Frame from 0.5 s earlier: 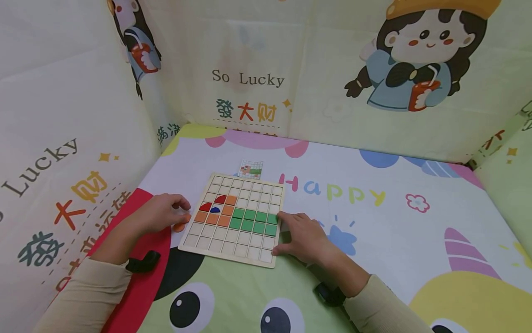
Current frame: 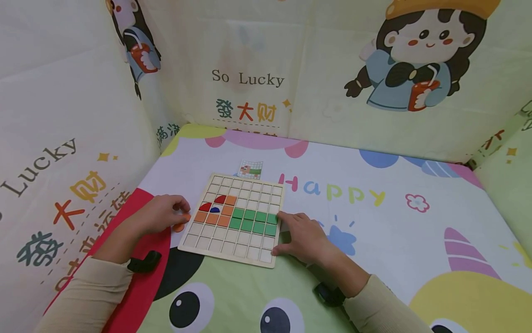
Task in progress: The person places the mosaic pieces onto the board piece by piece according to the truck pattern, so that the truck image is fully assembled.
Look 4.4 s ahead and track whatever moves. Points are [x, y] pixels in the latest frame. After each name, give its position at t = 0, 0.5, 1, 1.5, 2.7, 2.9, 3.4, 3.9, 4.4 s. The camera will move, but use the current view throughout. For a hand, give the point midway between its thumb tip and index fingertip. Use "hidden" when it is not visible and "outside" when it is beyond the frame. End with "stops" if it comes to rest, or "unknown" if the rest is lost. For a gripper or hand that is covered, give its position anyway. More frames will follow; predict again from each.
round orange piece: [187, 216] [187, 215] [188, 213] [199, 220] [206, 230] stops
left hand: [186, 219] [185, 218] [187, 216] [198, 226] [206, 237] [207, 237] [206, 235] [207, 236] [198, 232]

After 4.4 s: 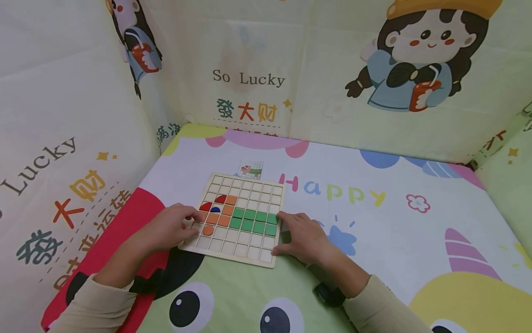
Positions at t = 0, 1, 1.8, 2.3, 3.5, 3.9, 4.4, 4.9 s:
round orange piece: hidden [180, 226] [180, 227] [180, 226] [225, 222] [244, 233] [253, 239] [256, 241]
left hand: [198, 232] [179, 231] [179, 231] [180, 230] [226, 227] [245, 238] [257, 243] [259, 246]

